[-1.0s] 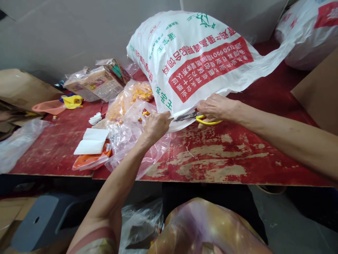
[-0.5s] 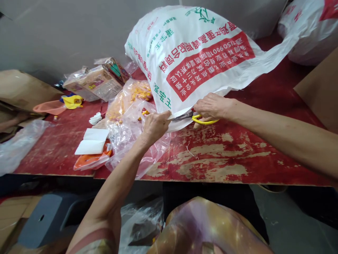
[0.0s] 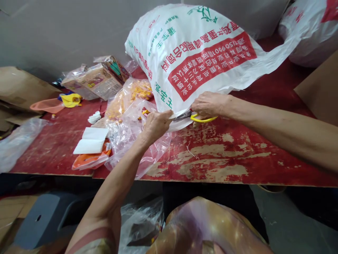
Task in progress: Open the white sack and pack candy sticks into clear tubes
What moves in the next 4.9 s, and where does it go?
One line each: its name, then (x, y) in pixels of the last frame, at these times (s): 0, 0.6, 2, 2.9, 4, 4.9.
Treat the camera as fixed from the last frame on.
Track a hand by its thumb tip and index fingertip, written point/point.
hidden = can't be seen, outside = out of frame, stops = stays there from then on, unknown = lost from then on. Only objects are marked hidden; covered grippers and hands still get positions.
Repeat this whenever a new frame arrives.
white woven sack with red and green print: (190, 58) (194, 58) (194, 56) (199, 55) (196, 55) (192, 54)
scissors with red and yellow handles: (194, 116) (192, 117) (225, 135) (235, 140) (235, 140) (228, 142)
left hand: (172, 117)/(171, 122) (171, 118)/(171, 121) (170, 119)/(169, 122) (178, 111)/(177, 115) (186, 111)/(185, 115) (190, 110)/(187, 116)
right hand: (194, 119)/(200, 114) (191, 123)/(197, 115) (226, 136)/(231, 130) (185, 130)/(186, 131) (202, 135)/(197, 129) (235, 145)/(237, 143)

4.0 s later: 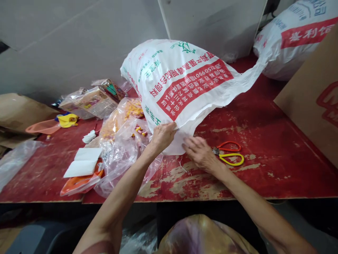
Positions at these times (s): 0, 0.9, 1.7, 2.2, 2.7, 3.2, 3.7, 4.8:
white woven sack with red and green print: (178, 80) (175, 81) (174, 81) (176, 82) (176, 83) (172, 83) stops
scissors with red and yellow handles: (224, 152) (219, 154) (186, 168) (178, 155) (175, 153) (172, 151) (172, 149) hidden
right hand: (192, 151)/(187, 145) (227, 158)/(229, 156) (202, 157)/(179, 173) (190, 144)/(171, 162) unknown

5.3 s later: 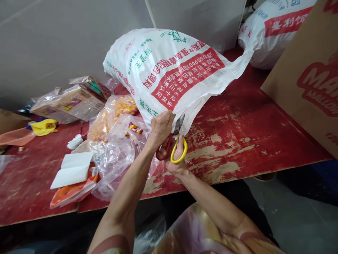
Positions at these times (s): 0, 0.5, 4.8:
white woven sack with red and green print: (166, 71) (168, 69) (176, 69)
left hand: (174, 115)/(170, 122) (173, 114)/(171, 120) (184, 110)/(182, 115)

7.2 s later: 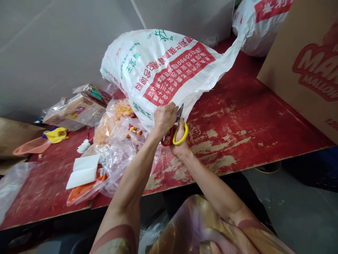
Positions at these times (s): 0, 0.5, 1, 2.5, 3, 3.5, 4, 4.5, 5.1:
scissors with red and yellow handles: (176, 128) (179, 127) (178, 125) (179, 122) (178, 123) (180, 121) (179, 118) (180, 119) (183, 114)
right hand: (184, 115)/(171, 130) (187, 115)/(175, 129) (186, 114)/(172, 128) (186, 110)/(173, 125) (187, 112)/(173, 126) (186, 111)/(174, 124) (182, 109)/(171, 113) (186, 108)/(171, 113) (187, 104)/(173, 111)

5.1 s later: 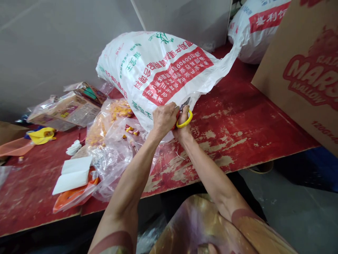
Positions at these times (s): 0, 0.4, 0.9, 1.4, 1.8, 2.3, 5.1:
white woven sack with red and green print: (157, 71) (156, 71) (155, 71) (153, 70) (153, 71) (152, 71) (148, 67)
scissors with red and yellow handles: (183, 115) (185, 114) (185, 113) (183, 122) (187, 119) (188, 118) (249, 123)
left hand: (176, 108)/(174, 115) (177, 108)/(175, 116) (176, 108)/(174, 115) (175, 107)/(174, 115) (175, 107)/(173, 115) (175, 108)/(173, 116) (166, 109)/(151, 107)
right hand: (188, 105)/(173, 112) (189, 104)/(173, 108) (187, 103)/(174, 111) (188, 111)/(177, 125) (193, 106)/(181, 119) (191, 106)/(182, 120) (174, 92)/(173, 91)

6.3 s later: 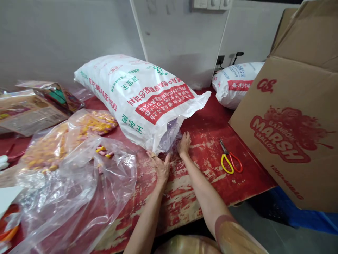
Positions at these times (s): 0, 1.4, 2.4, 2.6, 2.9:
scissors with red and yellow handles: (229, 158) (216, 127) hidden hidden hidden
left hand: (168, 153)/(151, 149) (175, 157)/(157, 150) (164, 164)/(153, 157) (138, 179)/(133, 168) (49, 225)/(54, 215)
right hand: (182, 141)/(184, 132) (219, 130)/(219, 130) (176, 158)/(177, 145) (179, 156)/(180, 145) (182, 153)/(183, 145)

